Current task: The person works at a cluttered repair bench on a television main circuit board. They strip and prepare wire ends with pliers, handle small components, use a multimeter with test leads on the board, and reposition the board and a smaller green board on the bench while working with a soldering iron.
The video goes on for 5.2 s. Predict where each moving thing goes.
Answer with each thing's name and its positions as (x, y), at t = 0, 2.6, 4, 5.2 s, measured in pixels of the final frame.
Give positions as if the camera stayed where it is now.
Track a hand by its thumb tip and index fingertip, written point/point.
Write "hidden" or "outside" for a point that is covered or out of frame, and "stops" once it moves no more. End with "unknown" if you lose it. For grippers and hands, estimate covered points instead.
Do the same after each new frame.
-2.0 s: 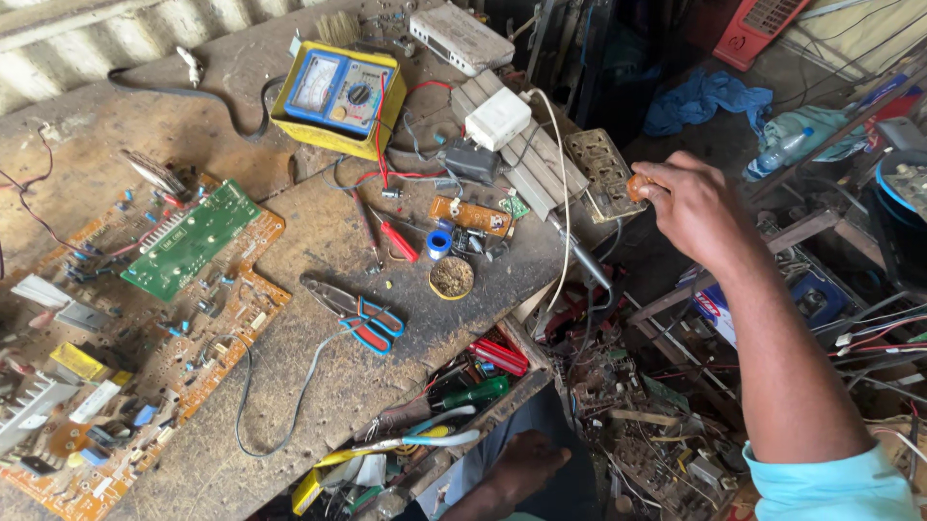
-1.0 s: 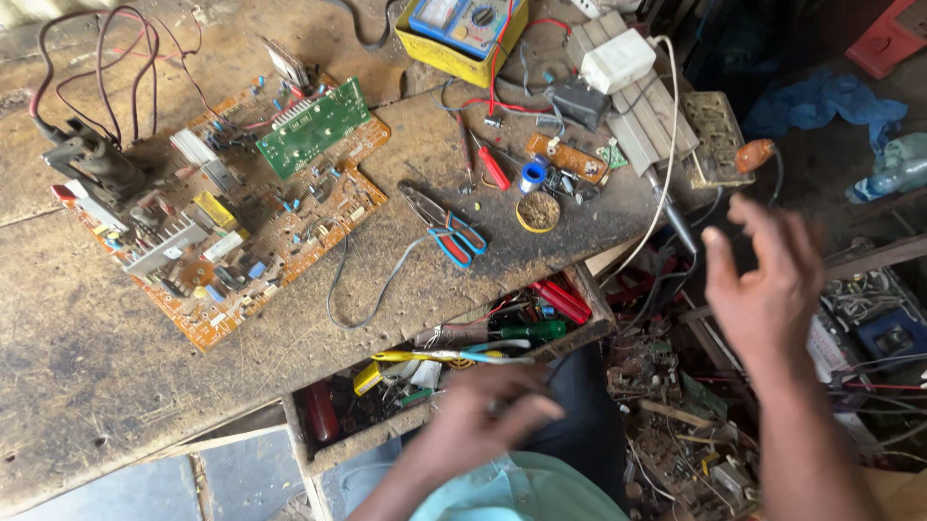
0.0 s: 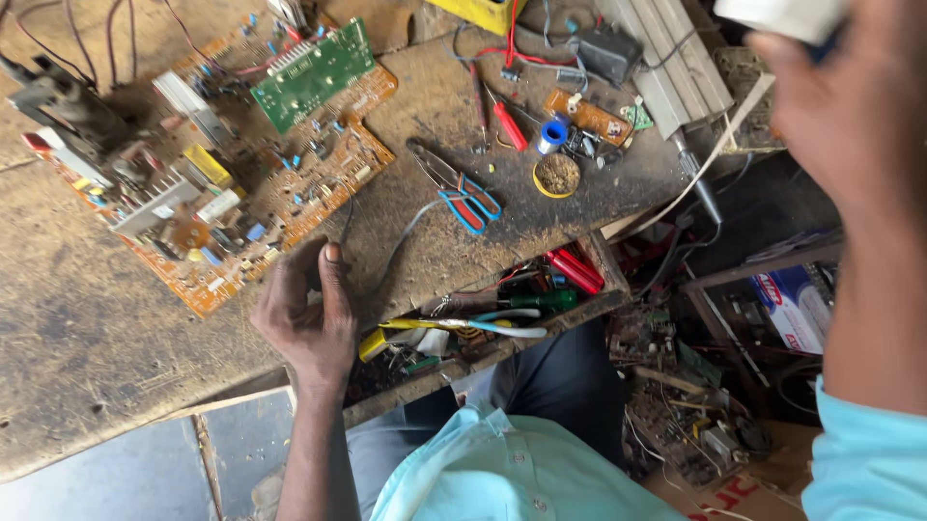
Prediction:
white charger adapter: (779, 14) (543, 276) stops
bunch of small capacitors: (587, 145) (587, 145) (604, 89) (608, 111)
left hand: (327, 246)/(325, 244) outside (429, 119)/(403, 121) (427, 121)/(407, 120)
right hand: (772, 67)/(809, 23) outside (587, 88)/(584, 71) (565, 112)/(565, 102)

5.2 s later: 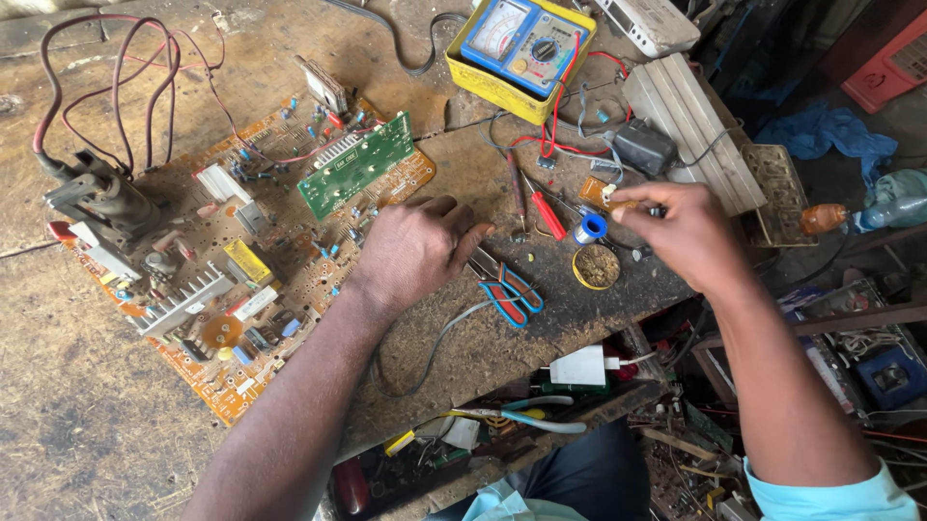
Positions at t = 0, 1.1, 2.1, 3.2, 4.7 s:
bunch of small capacitors: (652, 211) (665, 212) (643, 199) (669, 240) (659, 243)
right hand: (615, 216)/(613, 204) (657, 183)/(646, 183) (647, 197)/(641, 200) (669, 226)/(644, 209) (669, 254)/(661, 248)

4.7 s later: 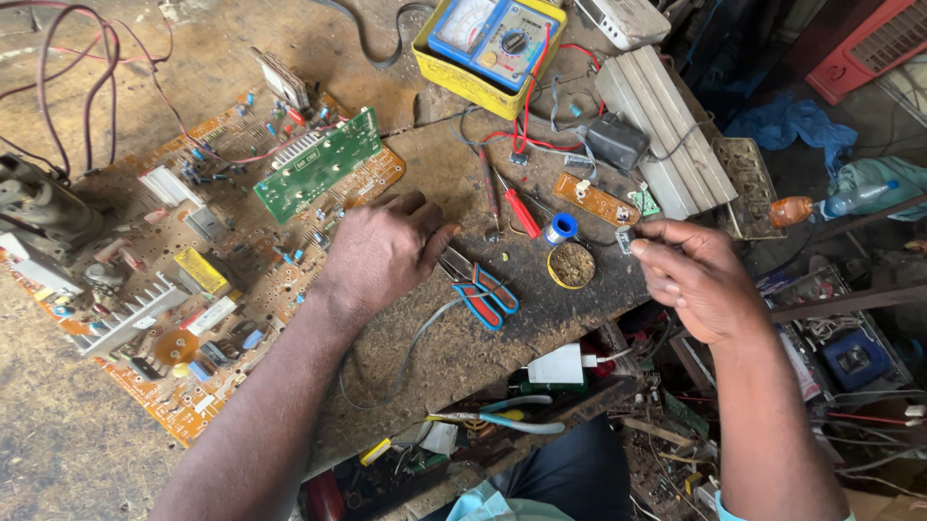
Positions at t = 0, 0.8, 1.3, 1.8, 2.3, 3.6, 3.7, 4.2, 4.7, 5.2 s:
bunch of small capacitors: (627, 240) (519, 246) (598, 275) (640, 261) (536, 156) (565, 142) (573, 140) (570, 173) (580, 175) (657, 188)
right hand: (639, 250)/(632, 244) (492, 247)/(493, 223) (581, 249)/(567, 248) (637, 228)/(625, 240) (515, 160)/(526, 146) (531, 151)/(523, 140) (535, 146)/(532, 136) (546, 180)/(538, 164) (549, 178)/(548, 166) (666, 159)/(639, 166)

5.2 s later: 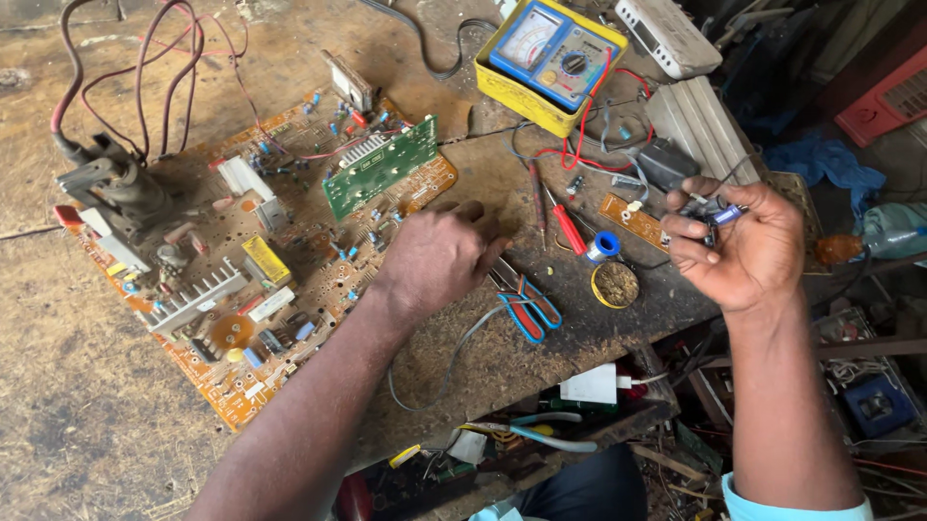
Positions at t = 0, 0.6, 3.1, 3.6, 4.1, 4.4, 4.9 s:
bunch of small capacitors: (717, 217) (714, 212) (658, 346) hidden hidden hidden hidden
right hand: (730, 189)/(698, 194) (706, 168)/(688, 181) (667, 339)/(664, 340) (678, 367)/(660, 354) (712, 448)/(688, 434) (811, 458)/(795, 447) outside

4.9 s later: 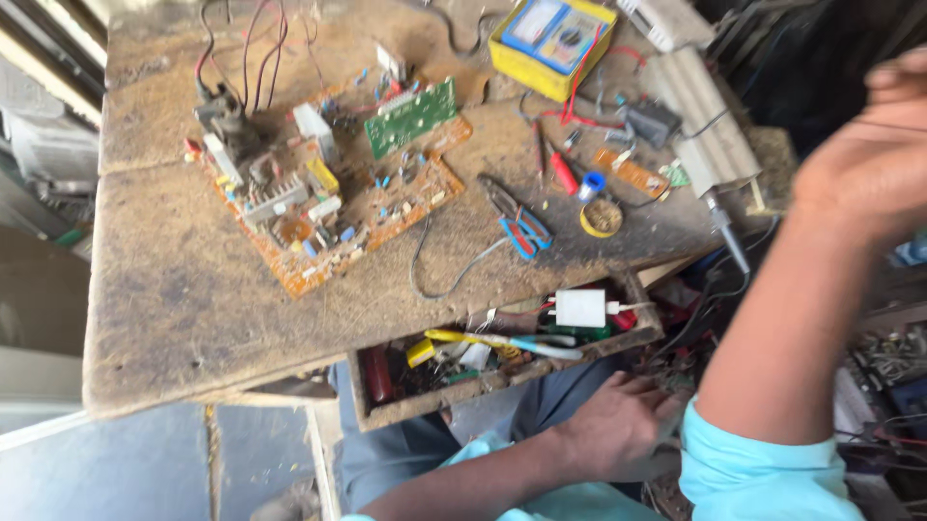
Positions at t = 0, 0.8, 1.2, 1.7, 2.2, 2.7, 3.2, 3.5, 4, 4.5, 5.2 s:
narrow orange circuit board: (632, 172) (622, 166) (622, 162) (812, 146) (732, 476) hidden hidden hidden hidden hidden hidden
small green circuit board piece: (675, 175) (675, 175) (675, 175) (675, 175) (675, 175) (675, 175) (675, 175) (671, 169) (727, 301) hidden hidden
dark red test probe: (540, 151) (540, 151) (540, 151) (540, 151) (540, 151) (540, 151) (540, 151) (540, 151) (540, 151) (540, 151) (578, 123)
left hand: (675, 469)/(690, 391) (663, 497)/(672, 468) (559, 437)/(560, 405) (545, 425)/(544, 394) (486, 385)/(485, 350) (487, 386)/(481, 354) (406, 252)/(344, 205) (408, 252)/(370, 213) (415, 242)/(382, 217) (462, 271)/(423, 232) (450, 264)/(411, 237)
right hand: outside (637, 186)/(643, 170) (650, 171)/(651, 163) (791, 178)/(787, 178) (741, 485)/(737, 482) (727, 496)/(744, 500) (696, 220)/(703, 209) (666, 187)/(677, 184) (742, 325)/(744, 321) (642, 296)/(649, 285) (585, 127)/(589, 127)

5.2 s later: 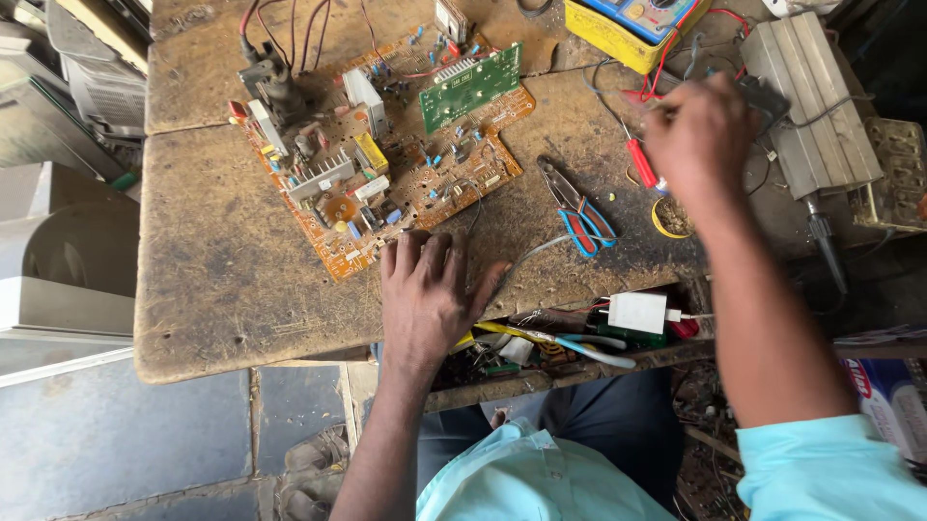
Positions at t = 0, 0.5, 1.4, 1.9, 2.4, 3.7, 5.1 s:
multimeter in yellow case: (634, 26) (634, 26) (614, 10) (614, 9) outside outside outside
television main circuit board: (374, 149) (374, 149) (374, 149) (374, 149) (374, 149) (374, 149) (385, 223)
dark red test probe: (659, 106) (716, 8) hidden hidden hidden (551, 39) (551, 39)
grey wire piece: (521, 259) (521, 259) (521, 259) (521, 259) (521, 259) (554, 283) (543, 422)
left hand: (500, 267)/(459, 235) (501, 260)/(458, 233) (497, 254)/(456, 229) (491, 255)/(454, 227) (492, 249)/(453, 224) (518, 322)/(485, 294) (340, 300)/(317, 273)
right hand: (666, 110)/(670, 111) (723, 36)/(705, 15) (664, 57)/(673, 34) (659, 19)/(666, 9) outside (595, 271)/(591, 250) (612, 389)/(609, 361)

